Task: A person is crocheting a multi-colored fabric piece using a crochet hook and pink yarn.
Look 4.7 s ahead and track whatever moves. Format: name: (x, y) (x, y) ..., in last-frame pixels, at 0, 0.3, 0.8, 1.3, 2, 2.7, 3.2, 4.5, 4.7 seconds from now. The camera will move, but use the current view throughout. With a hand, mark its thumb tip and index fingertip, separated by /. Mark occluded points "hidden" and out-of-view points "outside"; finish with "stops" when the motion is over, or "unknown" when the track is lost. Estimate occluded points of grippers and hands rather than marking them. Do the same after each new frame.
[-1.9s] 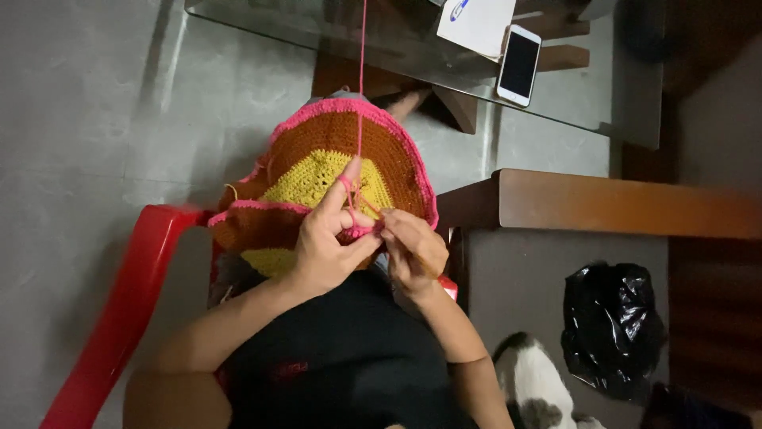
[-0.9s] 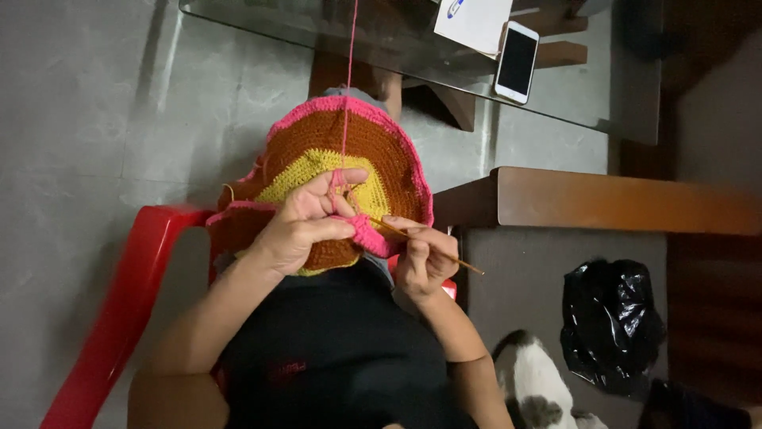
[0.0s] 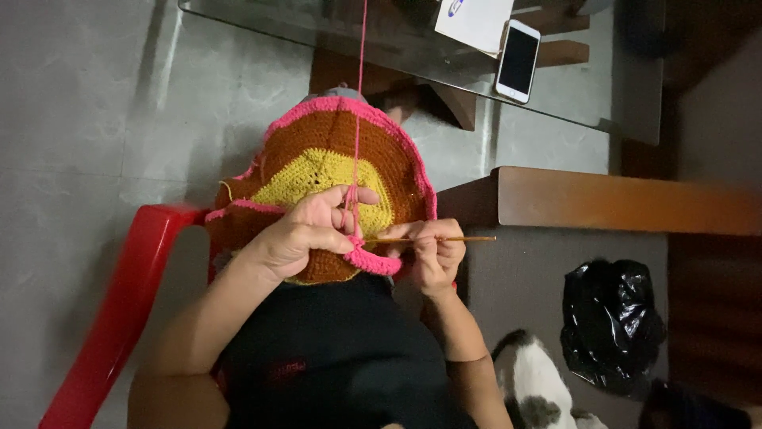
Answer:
gold crochet hook: (429, 240) (419, 225) (425, 224) (425, 218) (411, 216) (409, 212) (418, 225) (426, 226) (396, 247)
pink yarn strand: (357, 131) (352, 132) (358, 132) (352, 133) (335, 132) (343, 131) (343, 132) (339, 134) (336, 134)
left hand: (348, 250)/(373, 198) (370, 245)/(368, 177) (358, 247)/(373, 183) (363, 243)/(360, 168) (348, 246)/(334, 154) (358, 241)/(337, 145) (358, 245)/(340, 149) (359, 236)/(352, 162) (353, 226)/(349, 158)
right hand: (426, 234)/(420, 244) (420, 219)/(411, 223) (426, 217)/(416, 221) (433, 214)/(422, 215) (397, 212)/(395, 219) (416, 204)/(400, 204) (409, 218)/(398, 221) (422, 217)/(410, 222) (396, 248)/(386, 249)

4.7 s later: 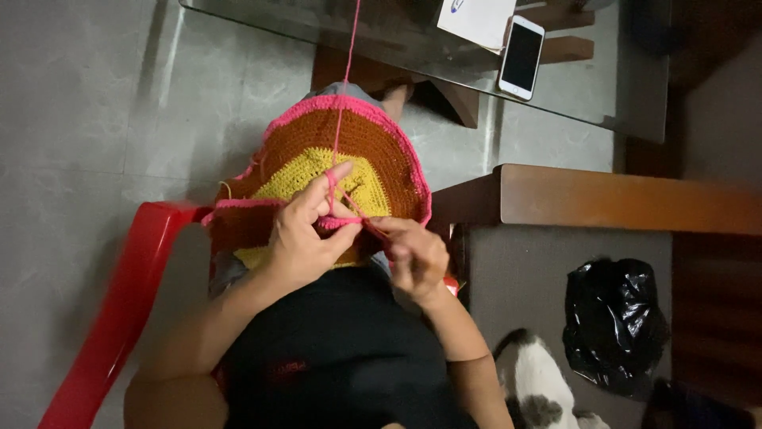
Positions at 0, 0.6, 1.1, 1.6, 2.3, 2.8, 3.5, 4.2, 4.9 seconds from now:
gold crochet hook: (398, 245) (409, 259) (410, 244) (394, 241) (407, 241) (389, 241) (409, 258) (408, 259) (434, 235)
left hand: (354, 224)/(350, 155) (354, 231)/(350, 165) (368, 234)/(362, 174) (366, 232)/(362, 164) (372, 238)/(371, 190) (373, 234)/(354, 154) (358, 235)/(350, 154) (361, 237)/(366, 173) (357, 226)/(353, 174)
right hand: (398, 247)/(387, 247) (407, 268)/(393, 246) (398, 243)/(388, 234) (381, 247)/(372, 226) (389, 236)/(379, 224) (374, 241)/(371, 229) (397, 262)/(385, 237) (394, 264)/(386, 242) (442, 234)/(425, 233)

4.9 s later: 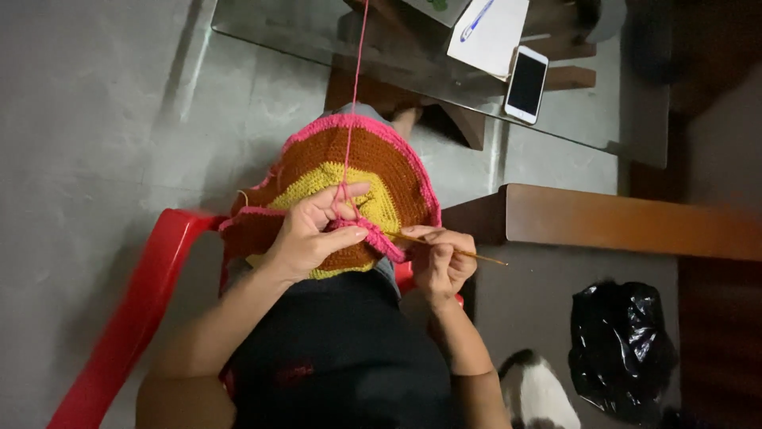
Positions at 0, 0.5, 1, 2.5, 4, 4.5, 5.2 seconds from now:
gold crochet hook: (441, 247) (439, 245) (435, 245) (403, 258) (409, 256) (397, 259) (389, 250)
left hand: (368, 235)/(366, 185) (373, 238)/(372, 201) (370, 241)/(369, 229) (372, 238)/(371, 207) (363, 236)/(362, 217) (367, 239)/(364, 216) (365, 244)/(331, 163)
right hand: (449, 246)/(432, 245) (448, 246)/(429, 242) (439, 245)/(425, 242) (383, 257)/(380, 245) (398, 257)/(387, 245) (378, 258)/(374, 247) (375, 248)/(376, 235)

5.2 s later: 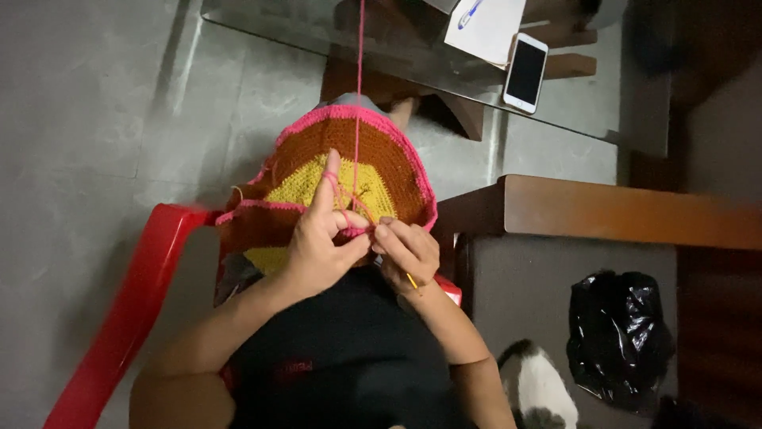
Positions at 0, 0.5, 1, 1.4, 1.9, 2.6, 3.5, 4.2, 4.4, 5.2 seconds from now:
gold crochet hook: (388, 244) (390, 243) (420, 258) (436, 258) (433, 242) (398, 240) (401, 241) (430, 230) (402, 249) (401, 254)
pink yarn strand: (357, 133) (359, 132) (345, 134) (350, 136) (358, 138) (359, 136) (347, 136) stops
left hand: (363, 238)/(328, 156) (368, 237)/(334, 156) (369, 246)/(356, 167) (362, 249)/(369, 182) (360, 254)/(379, 204) (373, 234)/(369, 191) (372, 244)/(351, 149) (361, 232)/(359, 159) (364, 234)/(364, 166) (362, 235)/(371, 190)
right hand: (374, 242)/(374, 229) (380, 240)/(380, 230) (413, 259)/(398, 240) (441, 259)/(422, 250) (442, 241)/(422, 240) (384, 240)/(381, 227) (389, 242)/(382, 224) (440, 227)/(422, 227) (415, 253)/(405, 247) (413, 279)/(400, 264)

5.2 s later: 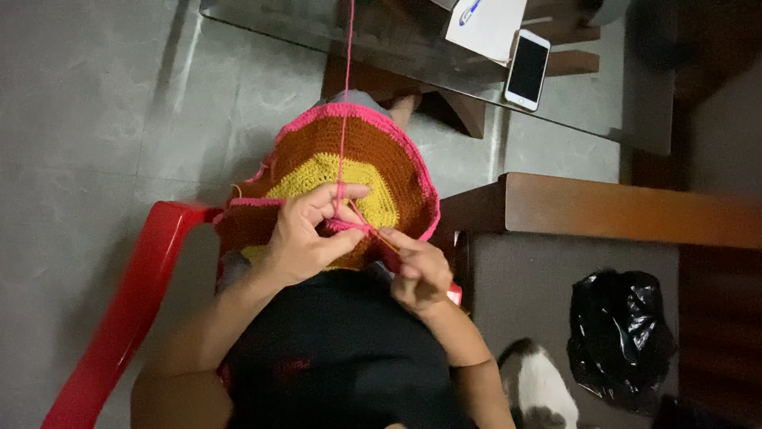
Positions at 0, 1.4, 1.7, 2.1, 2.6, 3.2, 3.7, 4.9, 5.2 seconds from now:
gold crochet hook: (401, 253) (428, 256) (431, 258) (396, 246) (425, 257) (435, 256) (416, 237) (427, 224) (433, 232)
pink yarn strand: (343, 131) (341, 132) (351, 132) (359, 132) (346, 133) (357, 132) (352, 132) stops
left hand: (362, 234)/(371, 189) (359, 228)/(369, 177) (365, 235)/(372, 183) (370, 244)/(360, 169) (357, 230)/(368, 176) (361, 241)/(376, 190) (373, 229)/(365, 162) (365, 239)/(372, 178) (365, 235)/(373, 180)
right hand: (413, 278)/(400, 263) (432, 259)/(418, 252) (423, 254)/(408, 247) (375, 243)/(375, 231) (427, 261)/(410, 245) (432, 248)/(417, 248) (388, 229)/(384, 224) (437, 216)/(416, 221) (435, 230)/(422, 234)

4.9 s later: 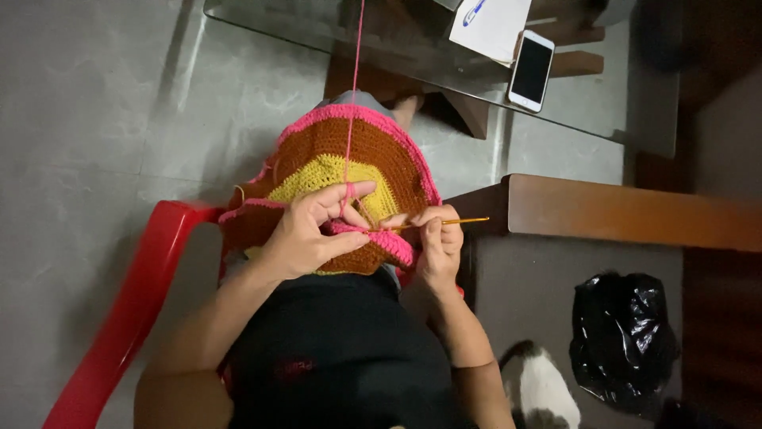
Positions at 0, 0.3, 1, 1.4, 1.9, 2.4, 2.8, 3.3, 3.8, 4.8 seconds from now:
gold crochet hook: (429, 224) (435, 233) (410, 264) (408, 271) (423, 228) (422, 259) (447, 240) (417, 246) (444, 246) (439, 256)
pink yarn strand: (350, 131) (348, 132) (347, 133) (348, 133) (359, 133) (331, 131) (371, 126) (371, 131) (362, 132) (369, 135)
left hand: (366, 239)/(374, 178) (367, 235)/(375, 180) (362, 237)/(368, 202) (364, 237)/(370, 210) (379, 242)/(388, 209) (353, 208)/(349, 213) (391, 242)/(353, 144) (386, 245)/(367, 157) (373, 234)/(377, 174) (378, 248)/(386, 178)
right hand: (439, 216)/(418, 221) (437, 230)/(424, 234) (406, 272)/(394, 252) (395, 281)/(390, 270) (410, 219)/(398, 225) (430, 247)/(414, 258) (452, 233)/(437, 233) (406, 248)/(394, 231) (452, 243)/(433, 240) (432, 252)/(417, 243)

